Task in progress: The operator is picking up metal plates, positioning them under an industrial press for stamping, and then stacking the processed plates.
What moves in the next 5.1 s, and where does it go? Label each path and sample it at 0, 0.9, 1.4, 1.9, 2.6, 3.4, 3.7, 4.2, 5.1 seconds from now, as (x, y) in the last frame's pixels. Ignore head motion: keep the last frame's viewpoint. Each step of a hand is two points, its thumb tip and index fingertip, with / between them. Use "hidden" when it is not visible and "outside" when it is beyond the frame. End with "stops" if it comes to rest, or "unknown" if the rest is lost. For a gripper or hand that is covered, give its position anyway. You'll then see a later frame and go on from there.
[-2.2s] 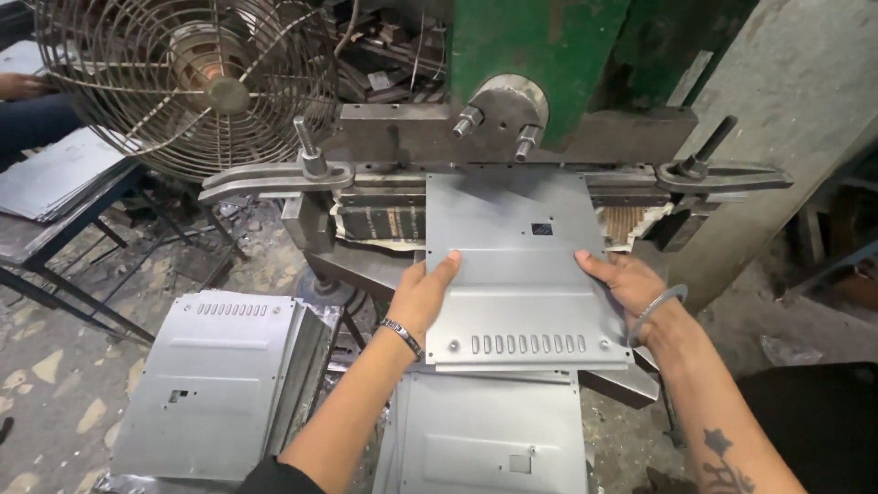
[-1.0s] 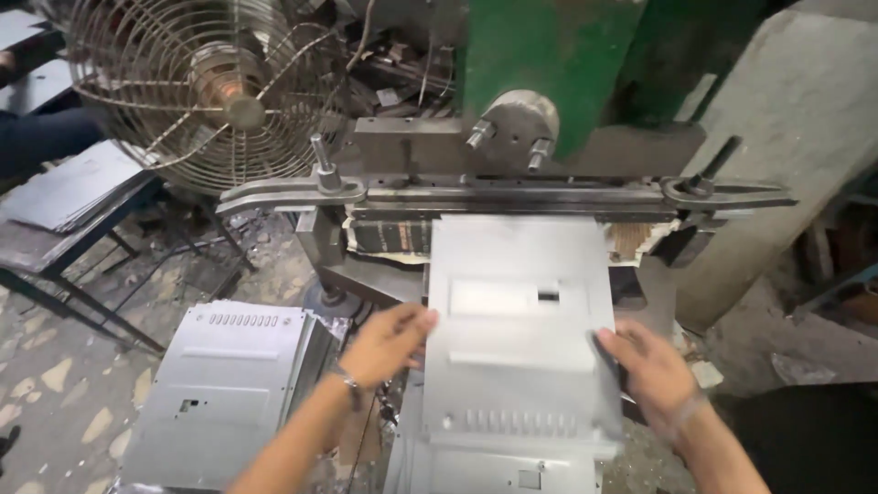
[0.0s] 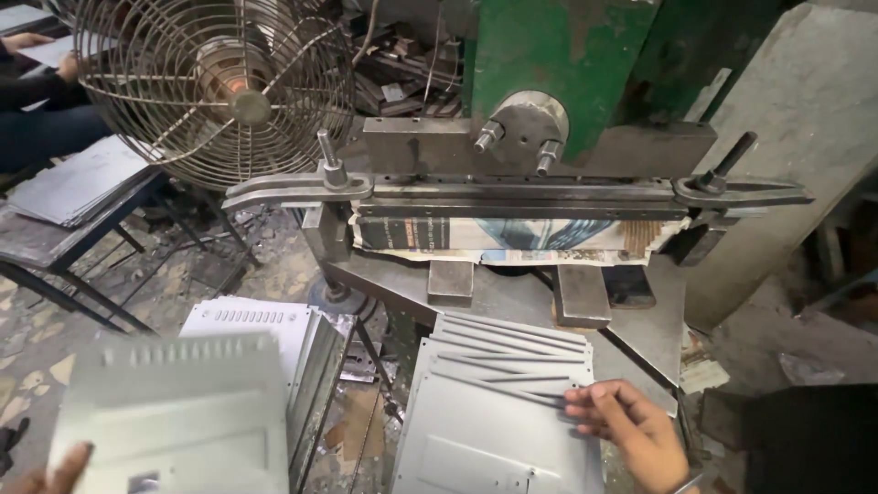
grey vented metal plate: (311, 367) (540, 282) (532, 293) (515, 358) (534, 276) (529, 295) (528, 308) (505, 457) (502, 430)
stack of stamped metal plates: (502, 423) (502, 423) (502, 423) (502, 423) (502, 423) (502, 423) (502, 423) (502, 423) (517, 407)
right hand: (604, 395)/(586, 398) (606, 265)/(594, 270) (599, 271)/(625, 244) (536, 338)/(538, 319) (592, 249)/(581, 254) (590, 259)/(578, 264) (603, 305)/(594, 305) (575, 454)/(583, 453) (572, 394)/(573, 397)

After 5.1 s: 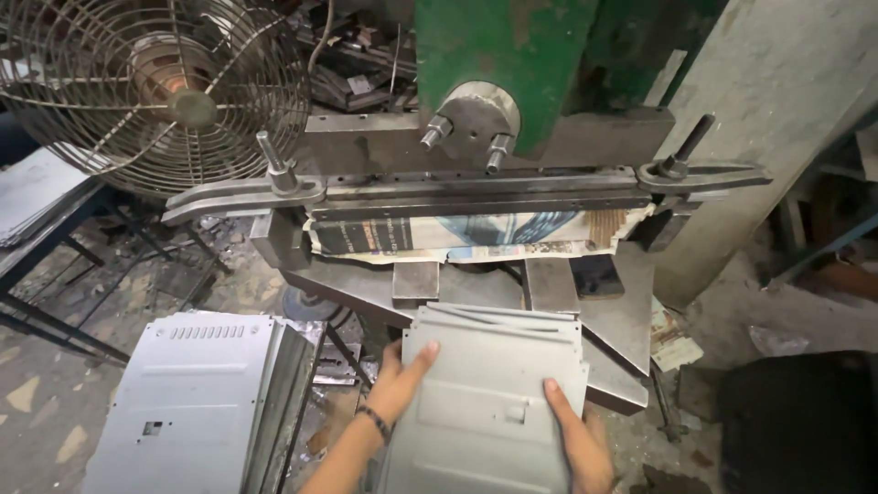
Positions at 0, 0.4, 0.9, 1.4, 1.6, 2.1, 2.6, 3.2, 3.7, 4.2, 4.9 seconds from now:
grey vented metal plate: (486, 425) (485, 439) (474, 444) (489, 439) (487, 418) (485, 408) (486, 417) (482, 416) (475, 426) stops
stack of stamped metal plates: (487, 412) (487, 418) (472, 424) (489, 422) (487, 416) (484, 407) (484, 416) (480, 416) (474, 423) stops
left hand: (427, 348)/(408, 350) (398, 390)/(415, 385) (385, 317)/(401, 324) (435, 432)/(414, 396) (439, 399)/(399, 372) (437, 381)/(420, 361) (445, 376)/(446, 371) (445, 368)/(432, 370) (168, 447)/(112, 458) (106, 459)/(121, 481) (108, 431)/(86, 452)
right hand: (552, 387)/(554, 389) (562, 431)/(566, 422) (583, 382)/(552, 382) unknown

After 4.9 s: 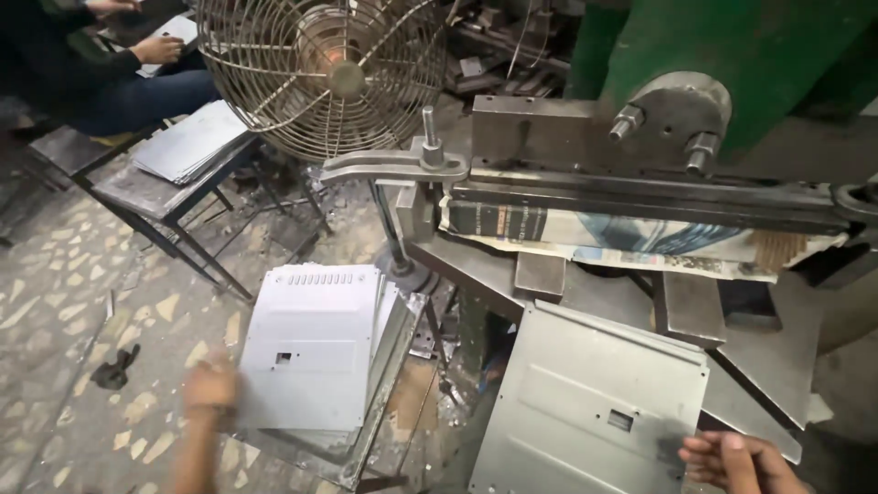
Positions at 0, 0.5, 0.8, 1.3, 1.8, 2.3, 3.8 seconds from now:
grey vented metal plate: (310, 346) (392, 336) (486, 324) (658, 288) (654, 290) (627, 412) (645, 284)
right hand: (733, 440)/(718, 441) (692, 446)/(677, 440) (658, 361)/(613, 356) (733, 289)/(717, 292) (731, 289)/(736, 286) (611, 368)/(621, 338) (699, 267)/(699, 272)

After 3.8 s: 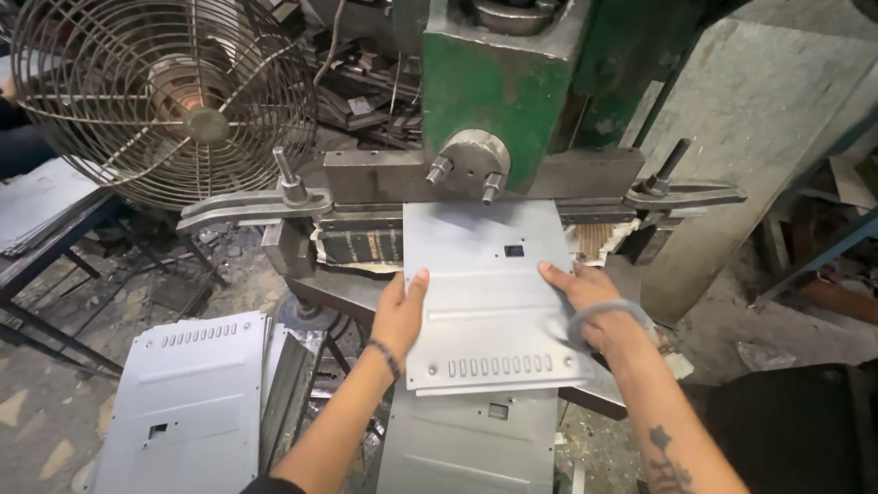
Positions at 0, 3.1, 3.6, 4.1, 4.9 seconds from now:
grey vented metal plate: (494, 292) (462, 446) stops
grey vented metal plate: (189, 409) (214, 393) (315, 359) (498, 297) (496, 296)
left hand: (422, 272)/(427, 276) (135, 484)/(132, 463) unknown
right hand: (547, 271)/(554, 275) (532, 370)/(510, 374) (531, 327)/(487, 345) (555, 287)/(543, 293) (551, 283)/(541, 289)

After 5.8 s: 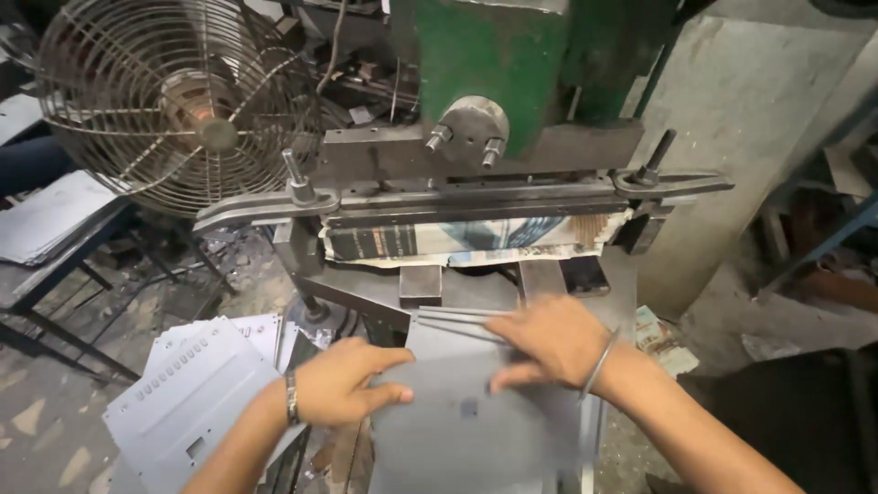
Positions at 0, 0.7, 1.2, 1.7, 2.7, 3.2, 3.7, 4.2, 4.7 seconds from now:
grey vented metal plate: (477, 423) (490, 281) (492, 278) (493, 286) (489, 418) stops
grey vented metal plate: (199, 419) (199, 419) (199, 419) (199, 419) (373, 334) (485, 279) (497, 273) (497, 277) (483, 353)
left hand: (410, 392)/(414, 366) (419, 260)/(434, 270) (418, 261)/(430, 274) (420, 275)/(418, 269) unknown
right hand: (486, 378)/(494, 323) (552, 254)/(540, 267) (551, 255)/(540, 270) (558, 261)/(548, 268) (565, 358)/(550, 363) (563, 290)/(559, 297) (566, 280)/(560, 287) (567, 277)/(560, 282) (482, 350)/(482, 279)

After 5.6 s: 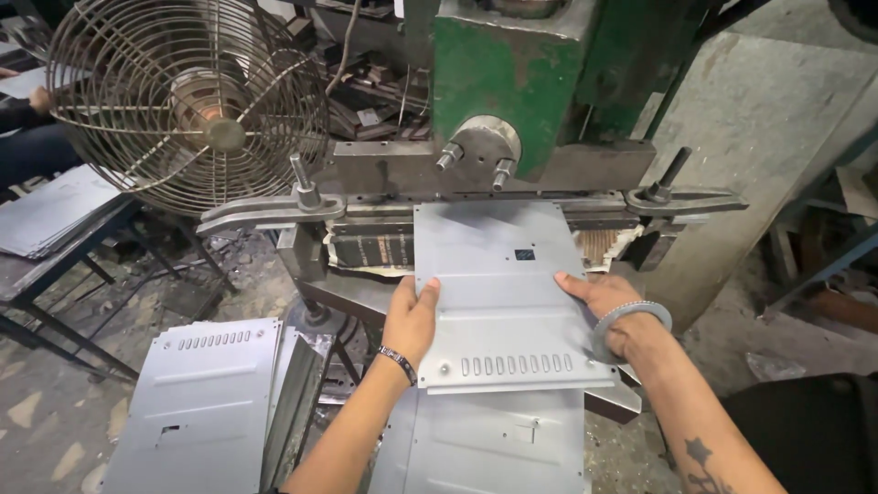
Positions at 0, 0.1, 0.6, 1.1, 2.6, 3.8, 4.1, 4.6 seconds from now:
grey vented metal plate: (508, 294) (508, 293) (505, 294) (507, 286) (488, 453) (477, 432) (487, 431) (486, 423)
stack of stamped metal plates: (486, 442) (486, 442) (486, 442) (486, 442) (485, 435) (480, 430) (488, 430) (484, 419)
left hand: (435, 279)/(437, 280) (435, 279)/(435, 279) (434, 280)/(439, 280) (432, 277)/(433, 280) (405, 423)/(396, 405) (422, 390)/(395, 375) (432, 384)/(401, 367) (154, 404)/(125, 427)
right hand: (561, 274)/(566, 288) (561, 274)/(567, 289) (557, 274)/(560, 287) (558, 273)/(561, 288) (561, 465)/(568, 455) (553, 393)/(557, 401) (564, 389)/(557, 392) (570, 399)/(568, 407)

